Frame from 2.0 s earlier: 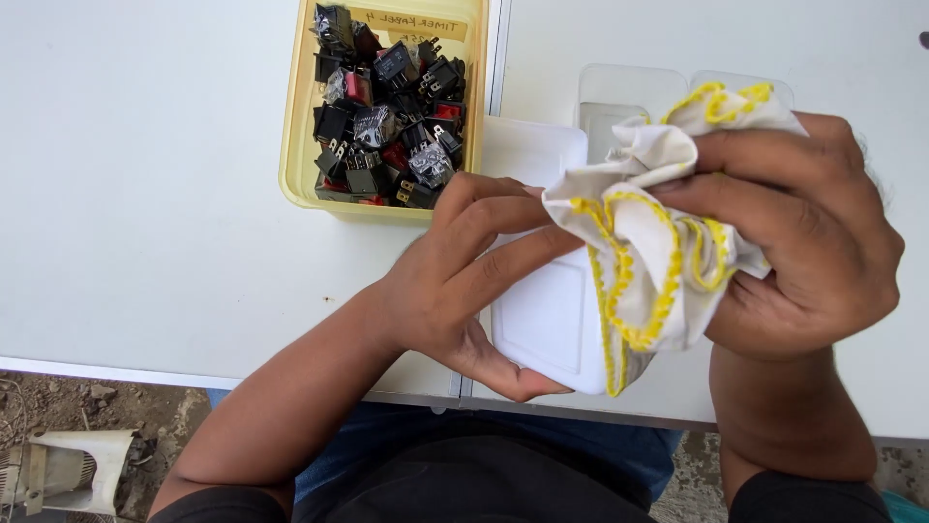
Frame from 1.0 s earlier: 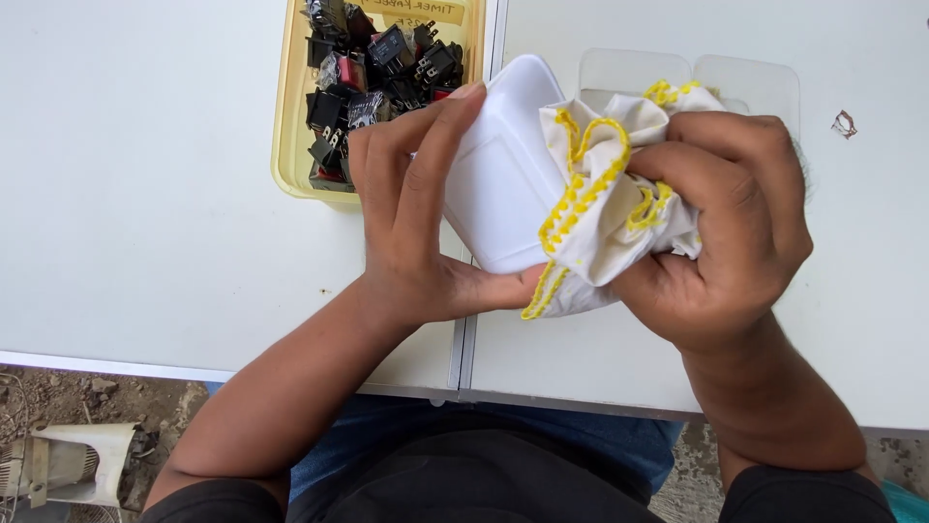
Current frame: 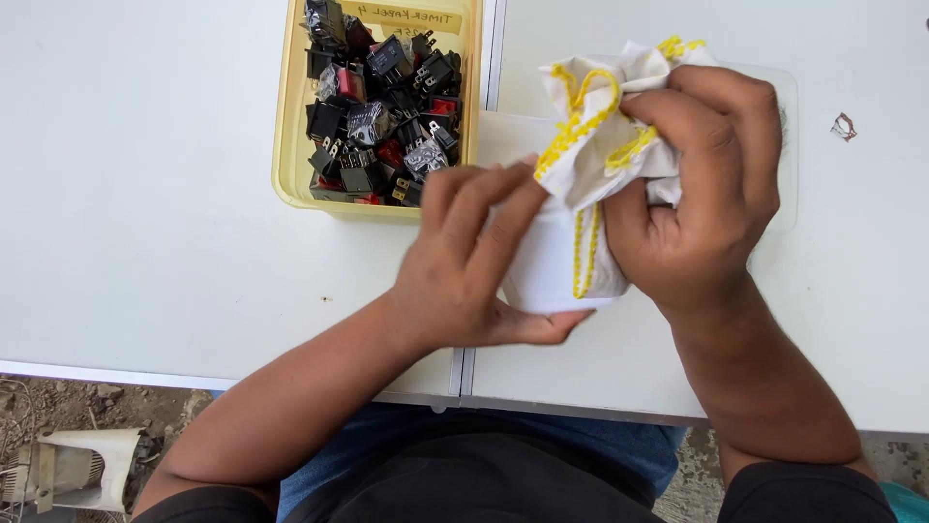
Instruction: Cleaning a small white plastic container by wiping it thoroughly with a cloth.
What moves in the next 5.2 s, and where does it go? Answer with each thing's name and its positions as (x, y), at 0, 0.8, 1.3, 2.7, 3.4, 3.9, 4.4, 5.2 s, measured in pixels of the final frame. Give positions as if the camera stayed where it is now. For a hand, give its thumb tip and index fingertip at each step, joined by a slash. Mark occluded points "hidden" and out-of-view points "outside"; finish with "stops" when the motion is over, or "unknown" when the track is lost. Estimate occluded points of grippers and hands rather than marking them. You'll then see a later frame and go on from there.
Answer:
small white plastic container: (552, 254) (529, 165) (515, 275) (522, 167) (516, 180) (500, 159) (521, 187) (512, 180)
white cloth with yellow trim: (613, 138) (703, 125) (651, 238) (747, 227) (621, 202) (601, 198) (612, 174) (604, 177)
left hand: (593, 306)/(538, 188) (523, 271)/(436, 84) (509, 264)/(525, 102) (547, 268)/(488, 88) (556, 258)/(492, 120) (542, 222)/(457, 109) (549, 247)/(484, 145) (545, 244)/(488, 125)
right hand: (647, 127)/(637, 98) (722, 76)/(761, 29) (633, 270)/(640, 217) (683, 226)/(694, 140) (617, 184)/(636, 193) (600, 191)/(618, 199) (608, 166)/(636, 171) (602, 165)/(625, 175)

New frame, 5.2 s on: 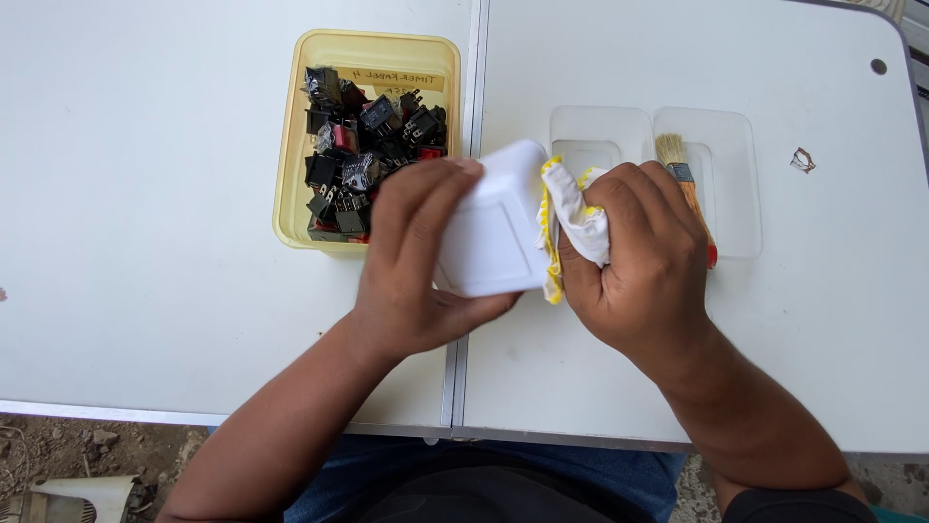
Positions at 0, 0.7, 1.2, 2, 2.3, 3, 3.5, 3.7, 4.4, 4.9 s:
small white plastic container: (491, 222) (479, 203) (526, 267) (530, 278) (526, 266) (500, 222) (520, 251) (486, 205) (491, 208) (504, 233)
white cloth with yellow trim: (573, 218) (559, 226) (591, 201) (589, 200) (590, 188) (575, 201) (599, 184) (564, 202) (570, 201) (594, 190)
left hand: (524, 278)/(467, 176) (519, 254)/(439, 158) (548, 310)/(518, 218) (547, 321)/(531, 229) (543, 306)/(521, 218) (530, 283)/(480, 177) (541, 296)/(512, 204) (519, 256)/(453, 161) (527, 254)/(462, 165) (523, 259)/(540, 215)
right hand: (571, 208)/(592, 216) (564, 212)/(579, 219) (596, 184)/(611, 209) (605, 196)/(615, 203) (589, 184)/(612, 195) (583, 204)/(596, 204) (596, 175)/(616, 187) (573, 198)/(586, 205) (569, 193)/(590, 206) (528, 260)/(560, 177)

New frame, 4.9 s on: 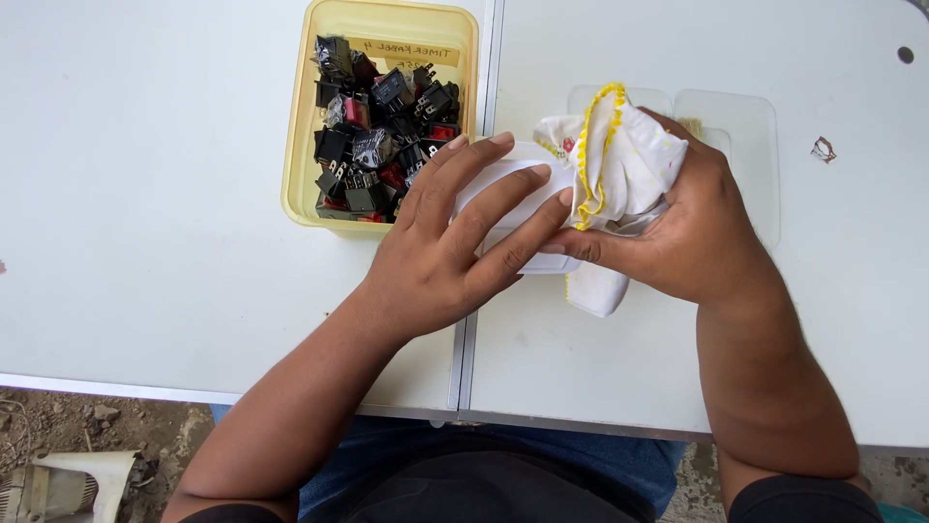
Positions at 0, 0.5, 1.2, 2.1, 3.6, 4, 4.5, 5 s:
small white plastic container: (523, 215) (538, 227) (489, 243) (512, 203) (538, 222) (539, 228) (535, 215) (528, 230)
white cloth with yellow trim: (617, 171) (674, 172) (551, 200) (576, 167) (598, 179) (598, 181) (573, 240) (571, 235)
left hand: (542, 242)/(562, 196) (553, 286)/(539, 178) (529, 265)/(500, 191) (522, 252)/(516, 214) (533, 269)/(542, 229) (529, 273)/(549, 232) (538, 295)/(543, 264) (538, 303)/(540, 266)
right hand: (546, 244)/(582, 158) (610, 247)/(614, 114) (572, 291)/(556, 247) (613, 183)/(576, 168) (621, 146)/(620, 142) (599, 154)/(604, 150) (546, 266)/(578, 222) (573, 233)/(582, 213)

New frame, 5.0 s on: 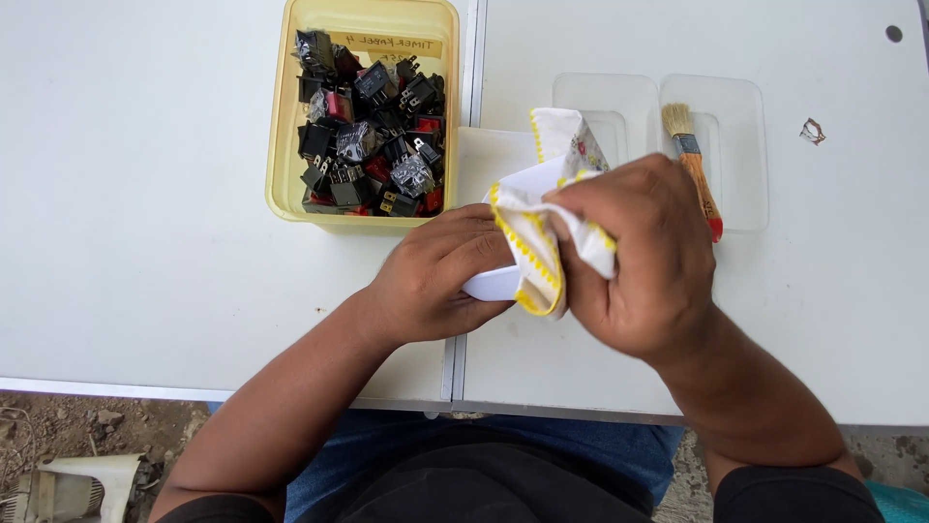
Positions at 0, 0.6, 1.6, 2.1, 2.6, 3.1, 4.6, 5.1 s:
small white plastic container: (515, 218) (530, 190) (532, 218) (507, 158) (485, 222) (515, 203) (520, 164) (514, 185)
white cloth with yellow trim: (555, 221) (550, 232) (725, 166) (492, 238) (529, 258) (615, 170) (562, 257) (603, 160)
left hand: (527, 291)/(527, 253) (525, 266)/(521, 238) (534, 285)/(526, 187) (501, 273)/(480, 174) (504, 297)/(496, 207) (515, 250)/(497, 196) (498, 244)/(496, 210) (505, 242)/(515, 207)
right hand: (557, 218)/(565, 198) (542, 245)/(551, 220) (860, 190)/(915, 94) (501, 281)/(509, 260) (518, 291)/(548, 256) (648, 173)/(613, 111) (538, 277)/(571, 200) (619, 136)/(630, 103)

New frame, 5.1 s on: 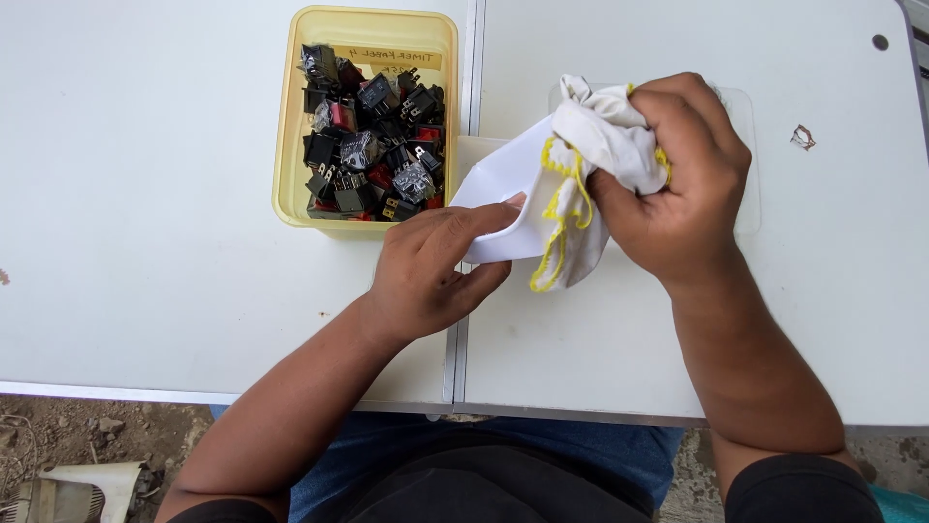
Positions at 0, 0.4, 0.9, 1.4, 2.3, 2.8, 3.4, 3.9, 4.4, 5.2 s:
white cloth with yellow trim: (595, 167) (585, 178) (537, 278) (589, 163) (538, 262) (585, 163) (580, 214) (603, 145) (581, 227) (601, 183)
left hand: (503, 246)/(512, 212) (499, 249)/(508, 210) (513, 273)/(500, 217) (495, 244)/(504, 209) (513, 268)/(502, 219) (498, 253)/(509, 213) (500, 244)/(510, 208) (501, 243)/(513, 217) (499, 240)/(512, 216) (508, 253)/(532, 223)
right hand: (610, 144)/(619, 114) (602, 156)/(611, 130) (523, 282)/(556, 221) (604, 135)/(603, 97) (533, 262)/(560, 203) (605, 141)/(593, 102) (579, 184)/(591, 160) (633, 137)/(624, 98) (577, 200)/(609, 194) (608, 146)/(624, 133)

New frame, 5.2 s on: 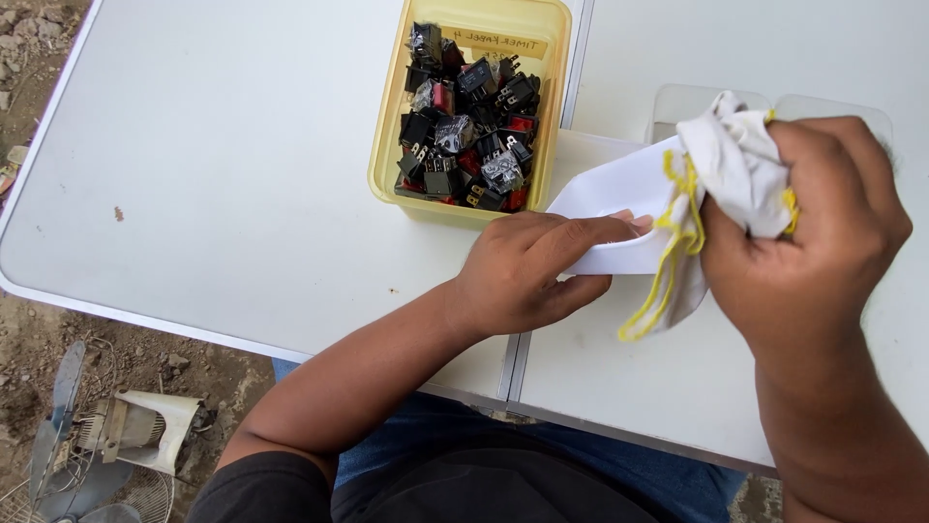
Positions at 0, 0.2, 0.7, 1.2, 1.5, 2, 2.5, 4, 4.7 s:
small white plastic container: (617, 206) (618, 200) (620, 220) (597, 211) (616, 212) (608, 194) (608, 204) (601, 197) (603, 163)
white cloth with yellow trim: (718, 196) (692, 259) (727, 206) (686, 223) (721, 179) (653, 264) (709, 172) (682, 229) (687, 191)
left hand: (594, 258)/(633, 231) (611, 266)/(619, 234) (603, 274)/(629, 245) (603, 270)/(611, 229) (597, 266)/(628, 234) (599, 271)/(599, 230) (591, 252)/(619, 224) (600, 263)/(604, 220) (551, 207)/(580, 153)
right hand: (734, 156)/(758, 143) (713, 218)/(731, 212) (731, 163)/(772, 166) (721, 188)/(741, 190) (732, 154)/(760, 147) (684, 251)/(709, 225) (730, 163)/(740, 122) (701, 217)/(717, 183) (685, 170)/(734, 159)

